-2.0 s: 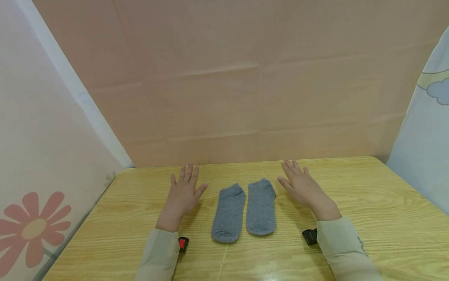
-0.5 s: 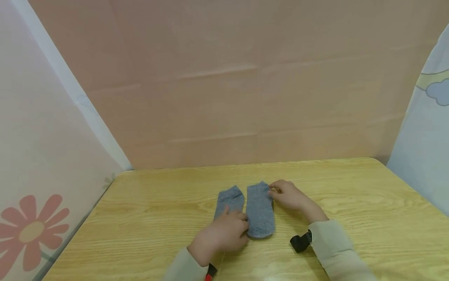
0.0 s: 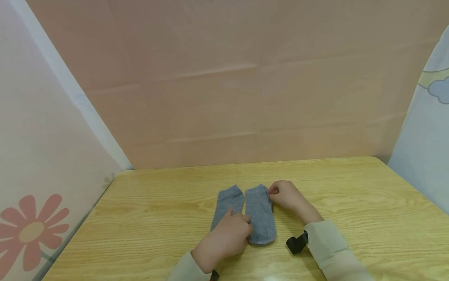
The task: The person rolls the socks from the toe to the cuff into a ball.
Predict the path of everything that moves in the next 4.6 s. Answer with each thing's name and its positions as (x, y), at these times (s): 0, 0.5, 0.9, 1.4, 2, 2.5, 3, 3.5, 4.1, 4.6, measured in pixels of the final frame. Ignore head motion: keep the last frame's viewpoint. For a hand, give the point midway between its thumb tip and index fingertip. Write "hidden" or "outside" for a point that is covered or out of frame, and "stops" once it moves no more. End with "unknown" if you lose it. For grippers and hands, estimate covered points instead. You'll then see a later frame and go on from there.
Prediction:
gray ankle sock: (260, 215) (262, 211) (246, 202) (231, 207) (228, 211) (226, 212) stops
gray ankle sock: (228, 205) (228, 205) (228, 205) (228, 205) (228, 205) (228, 205) (213, 245) (209, 226) (214, 223) (211, 218)
left hand: (252, 243) (250, 234) (232, 230) (217, 236) (214, 241) (216, 245) (216, 248) (219, 244) (219, 250) (222, 246)
right hand: (273, 197) (277, 191) (265, 179) (248, 184) (246, 192) (234, 214) (230, 254) (232, 246) (231, 244) (232, 250)

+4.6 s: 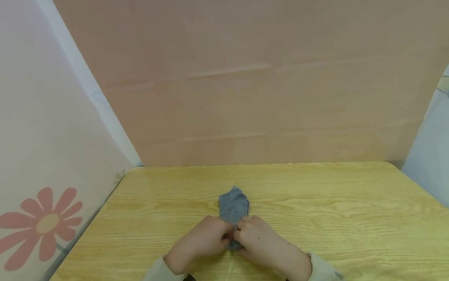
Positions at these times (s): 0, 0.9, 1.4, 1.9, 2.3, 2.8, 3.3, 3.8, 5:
right hand: (242, 251) (240, 242) (243, 241) (241, 241) (242, 247) (244, 242) (241, 237) stops

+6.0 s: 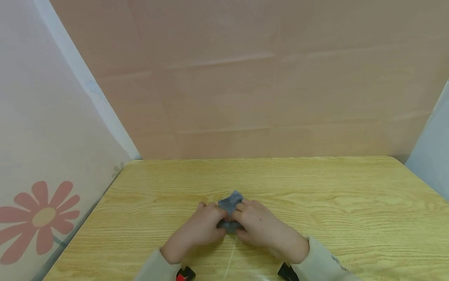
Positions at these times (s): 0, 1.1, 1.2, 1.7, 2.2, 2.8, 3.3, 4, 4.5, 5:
gray ankle sock: (231, 209) (232, 213) (232, 214) (233, 212) (233, 201) (235, 203) (234, 203) (234, 204) (234, 205) (234, 191)
gray ankle sock: (231, 209) (232, 213) (232, 214) (233, 212) (233, 201) (235, 203) (234, 203) (234, 204) (234, 205) (234, 191)
left hand: (229, 233) (229, 227) (229, 226) (232, 221) (227, 209) (230, 209) (229, 209) (231, 209) (232, 206) (238, 195)
right hand: (239, 230) (241, 225) (240, 225) (242, 219) (240, 206) (243, 208) (241, 209) (240, 208) (240, 210) (238, 196)

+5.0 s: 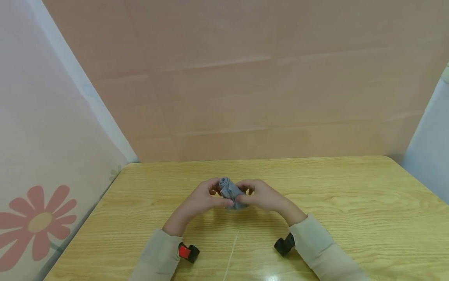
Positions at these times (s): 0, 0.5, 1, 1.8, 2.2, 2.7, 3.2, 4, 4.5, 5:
gray ankle sock: (232, 193) (229, 187) (231, 183) (235, 191) (242, 201) (241, 197) (237, 189) (230, 182) (233, 185) (229, 186)
gray ankle sock: (232, 193) (229, 187) (231, 183) (235, 191) (242, 201) (241, 197) (237, 189) (230, 182) (233, 185) (229, 186)
left hand: (236, 197) (236, 190) (232, 186) (238, 190) (245, 201) (243, 193) (238, 189) (232, 185) stops
right hand: (236, 198) (238, 191) (243, 183) (246, 175) (244, 181) (243, 186) (245, 181) (242, 185) (244, 196) (239, 186)

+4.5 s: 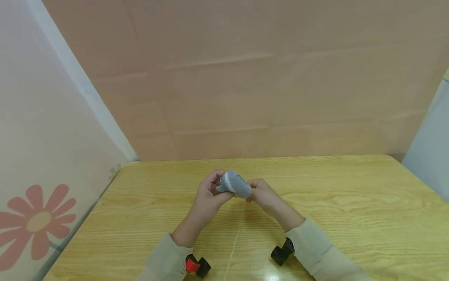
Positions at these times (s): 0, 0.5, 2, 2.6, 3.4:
left hand: (235, 185) (233, 184) (236, 188) (236, 189) (227, 180)
right hand: (245, 196) (240, 185) (239, 184) (244, 177) (241, 181)

